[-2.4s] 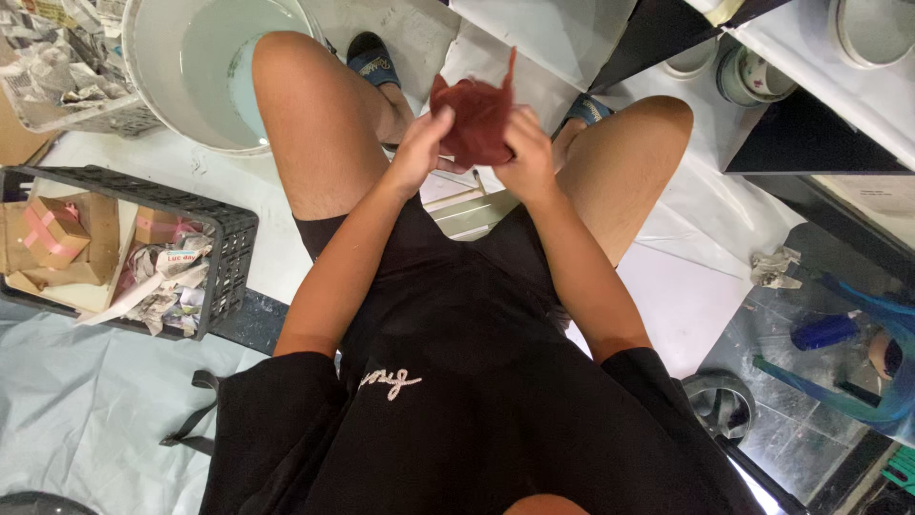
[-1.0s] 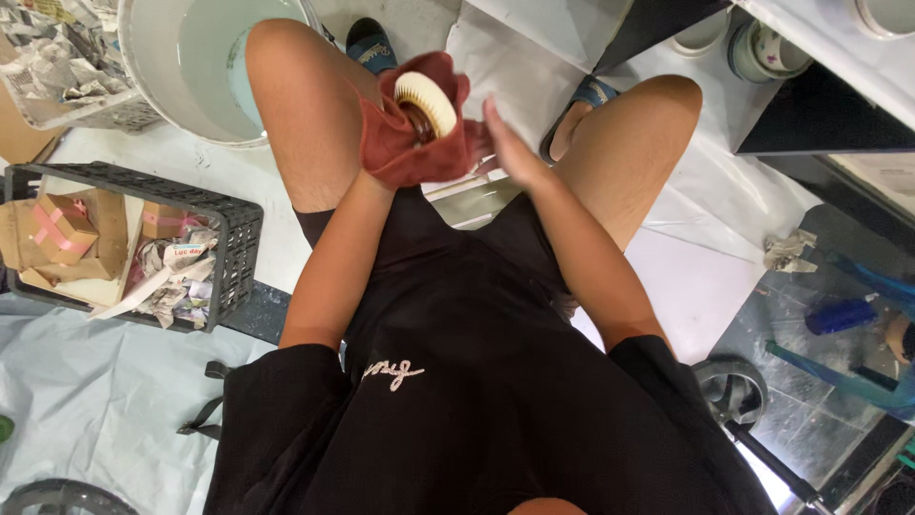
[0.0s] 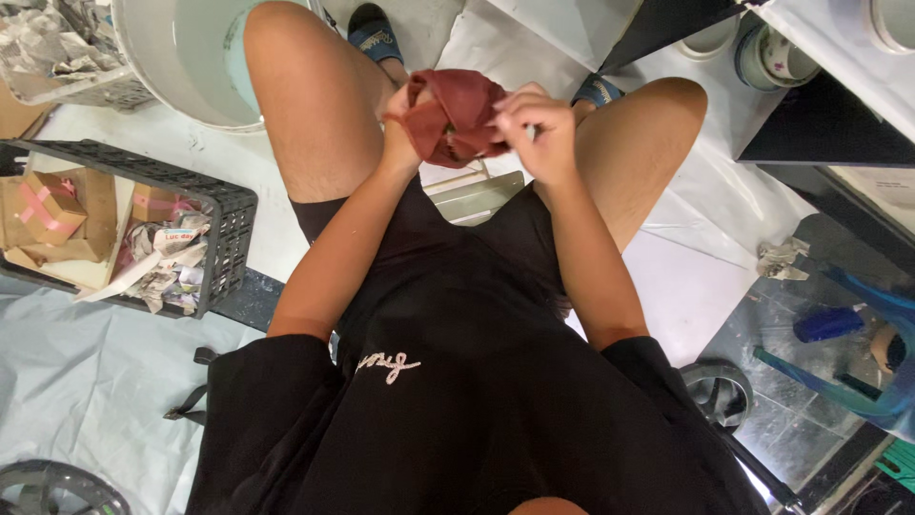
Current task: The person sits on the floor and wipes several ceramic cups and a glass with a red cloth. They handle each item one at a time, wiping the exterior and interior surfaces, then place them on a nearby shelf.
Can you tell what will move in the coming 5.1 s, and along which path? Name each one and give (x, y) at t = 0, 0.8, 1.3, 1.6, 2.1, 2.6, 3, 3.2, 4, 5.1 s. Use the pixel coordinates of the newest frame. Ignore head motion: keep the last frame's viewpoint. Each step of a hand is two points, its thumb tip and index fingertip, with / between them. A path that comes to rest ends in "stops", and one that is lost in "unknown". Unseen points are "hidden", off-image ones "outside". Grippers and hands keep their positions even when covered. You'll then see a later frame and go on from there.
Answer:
red cloth: (455, 112) (474, 125) (441, 94) (490, 110) (458, 116) (495, 53) (462, 65) (486, 61) (486, 34) (585, 135)
cream and brown ceramic dish: (446, 126) (464, 151) (454, 128) (487, 133) (515, 84) (458, 63) (420, 57) (418, 56) (323, 42) (696, 142)
left hand: (439, 102)/(440, 86) (460, 127)/(468, 91) (415, 77)/(425, 47) (467, 123)/(482, 74) (468, 77)/(486, 75) (461, 89)/(444, 37) (445, 88)/(427, 27) (398, 71)/(429, 17) (276, 54)/(361, 9) (555, 164)/(575, 148)
right hand: (494, 114)/(497, 132) (494, 152)/(494, 118) (484, 136)/(483, 79) (515, 149)/(515, 109) (578, 72)/(561, 44) (489, 102)/(491, 71) (458, 122)/(457, 86) (538, 69)/(493, 38) (561, 19)/outside (701, 128)/(687, 98)

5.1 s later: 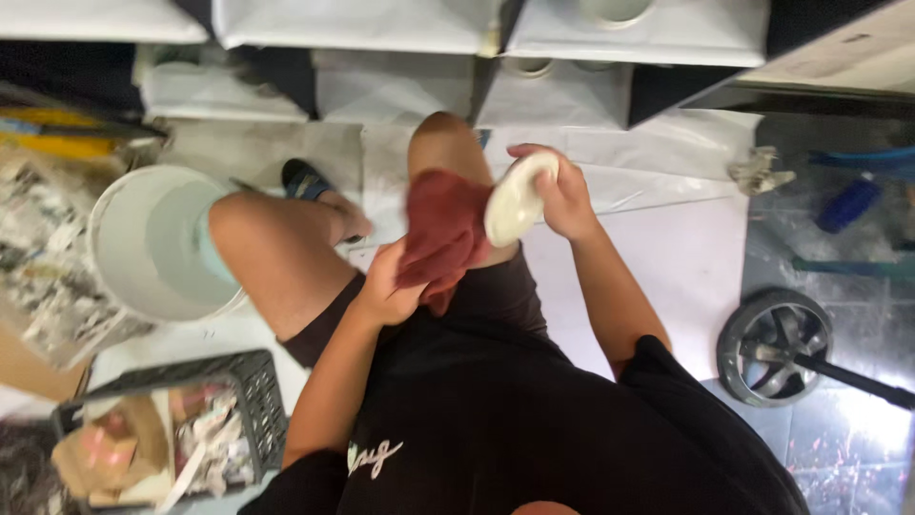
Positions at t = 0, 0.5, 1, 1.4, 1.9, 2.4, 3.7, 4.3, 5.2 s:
red cloth: (443, 233) (495, 230) (509, 200) (516, 202) (482, 185) (353, 179) (284, 208) (376, 249) (333, 193)
cream and brown ceramic dish: (518, 199) (524, 123) (521, 97) (520, 76) (517, 48) stops
blue and white checkered cup: (285, 60) (285, 60) (285, 60) (285, 60) (285, 60) (285, 60) (305, 178) (350, 216) (236, 229)
left hand: (433, 266)/(444, 245) (497, 246)/(505, 217) (504, 234)/(508, 209) (517, 232)/(517, 204) (490, 222)/(483, 192) (368, 197)/(354, 176) (339, 214)/(281, 182) (392, 231)/(358, 180) (312, 241)/(250, 201)
right hand: (537, 172)/(518, 154) (527, 125)/(533, 121) (539, 50)/(531, 58) (524, 51)/(523, 59) (539, 56)/(566, 34) (405, 136)/(393, 128) (347, 164)/(356, 166) (382, 237)/(392, 227) (355, 204)/(350, 191)

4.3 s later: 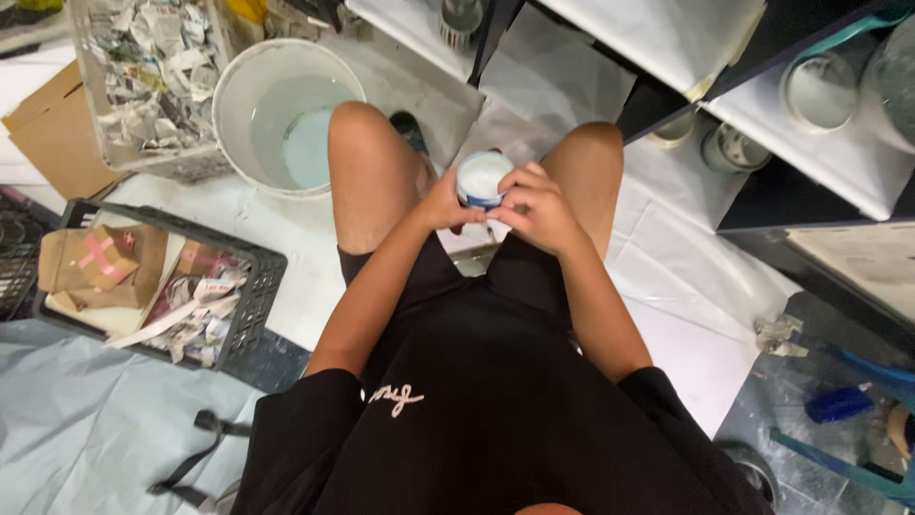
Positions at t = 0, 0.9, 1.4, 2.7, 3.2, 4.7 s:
red cloth: (460, 223) (465, 155) (419, 193) (481, 192) (504, 194) (507, 183)
blue and white checkered cup: (485, 180) (406, 133) (245, 127) (457, 198) (475, 197) (482, 197)
left hand: (488, 216)/(483, 157) (440, 181)/(406, 115) (285, 145)/(224, 115) (446, 185)/(474, 182) (471, 196)/(480, 195) (468, 210)/(477, 210)
right hand: (494, 214)/(508, 212) (477, 175)/(479, 161) (444, 186)/(441, 174) (503, 218)/(502, 180) (492, 238)/(490, 209) (482, 232)/(490, 212)

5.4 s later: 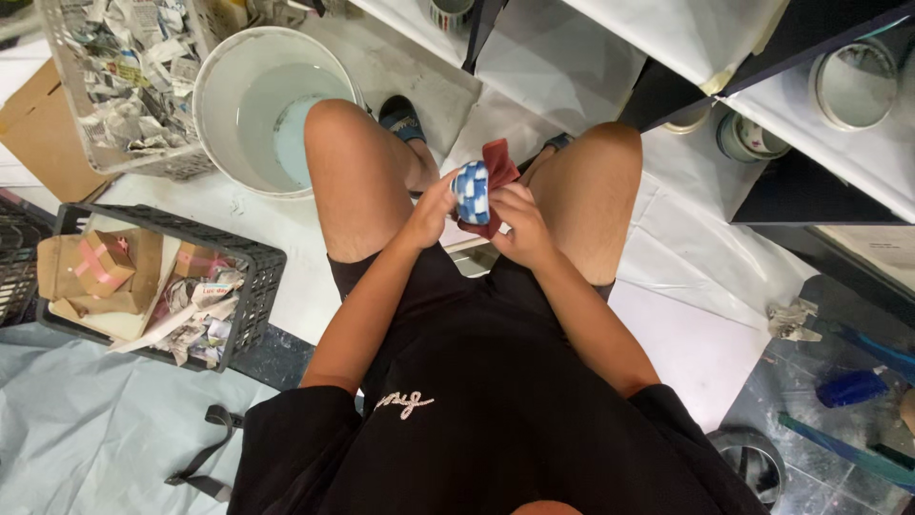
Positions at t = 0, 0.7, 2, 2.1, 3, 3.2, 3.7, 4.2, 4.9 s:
red cloth: (496, 179) (493, 184) (495, 173) (474, 190) (482, 179) (513, 179) (446, 177) (420, 201) (435, 225)
blue and white checkered cup: (470, 193) (467, 195) (417, 171) (417, 175) (408, 171) (403, 166) (429, 184) (452, 162) (458, 185)
left hand: (455, 195)/(474, 169) (466, 207)/(472, 172) (367, 160)/(440, 160) (368, 161)/(441, 161) (352, 158)/(432, 157) (351, 157)/(421, 146) (396, 158)/(446, 149) (427, 165)/(467, 171) (444, 179)/(475, 186)
right hand: (473, 228)/(477, 208) (470, 231)/(473, 206) (514, 219)/(509, 181) (500, 220)/(492, 196) (527, 172)/(529, 170) (581, 147)/(575, 146) (471, 181)/(466, 166) (454, 202)/(447, 178) (466, 200)/(470, 189)

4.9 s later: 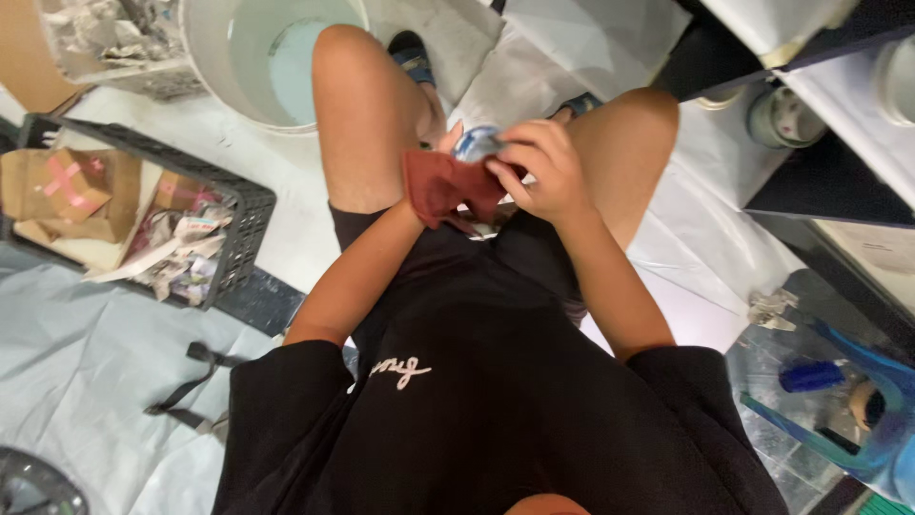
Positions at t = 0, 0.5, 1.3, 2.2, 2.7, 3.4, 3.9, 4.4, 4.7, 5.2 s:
red cloth: (449, 186) (432, 190) (442, 117) (463, 155) (467, 162) (483, 156) (469, 162) (503, 151) (479, 153) (475, 161)
blue and white checkered cup: (479, 145) (470, 147) (442, 122) (464, 121) (468, 128) (483, 119) (468, 130) (482, 138) (476, 121) (464, 126)
left hand: (459, 134)/(492, 145) (446, 116)/(496, 135) (428, 114)/(473, 107) (428, 117)/(473, 132) (446, 140)/(476, 118) (475, 166)/(477, 91) (448, 131)/(461, 149) (481, 178)/(481, 105) (486, 152)/(482, 92) (451, 127)/(473, 116)
right hand: (492, 165)/(501, 154) (473, 146)/(497, 146) (445, 176)/(455, 146) (473, 193)/(478, 176) (476, 192)/(490, 181) (474, 177)/(475, 145) (478, 188)/(484, 178) (478, 187)/(486, 177) (476, 176)/(482, 161) (474, 181)/(488, 175)

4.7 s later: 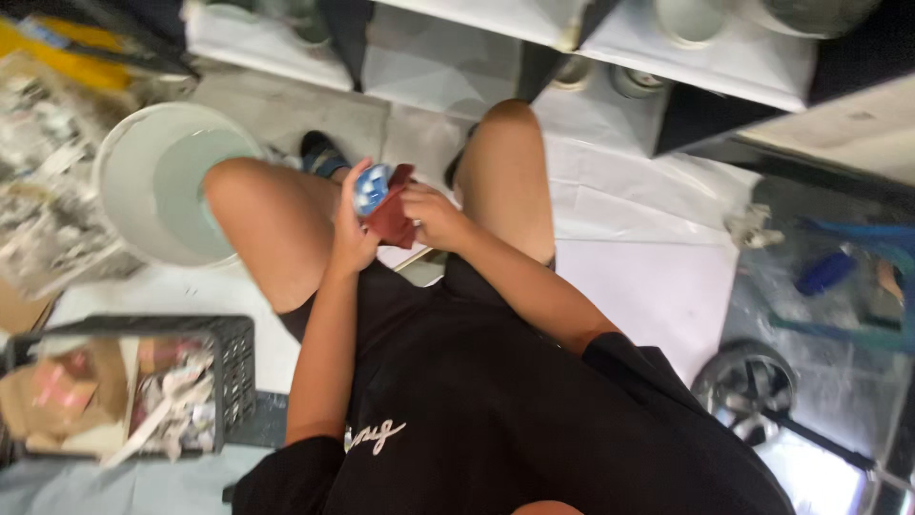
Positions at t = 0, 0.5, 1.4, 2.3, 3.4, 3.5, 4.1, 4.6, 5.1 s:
red cloth: (393, 212) (393, 220) (391, 212) (405, 169) (407, 219) (404, 217) (346, 200) (373, 212) (408, 234)
blue and white checkered cup: (373, 189) (374, 195) (366, 192) (397, 203) (391, 226) (388, 225) (338, 218) (381, 229) (395, 243)
left hand: (391, 211)/(371, 163) (361, 200)/(380, 183) (327, 196)/(371, 171) (422, 227)/(407, 215) (369, 201)/(400, 218) (365, 199)/(398, 215) (304, 209)/(341, 200) (354, 198)/(386, 202) (372, 205)/(399, 206)
right hand: (400, 232)/(397, 218) (400, 236)/(408, 227) (396, 236)/(389, 214) (424, 175)/(402, 175) (415, 179)/(375, 182) (418, 180)/(374, 180) (361, 283)/(351, 195) (388, 214)/(371, 184) (394, 200)/(373, 202)

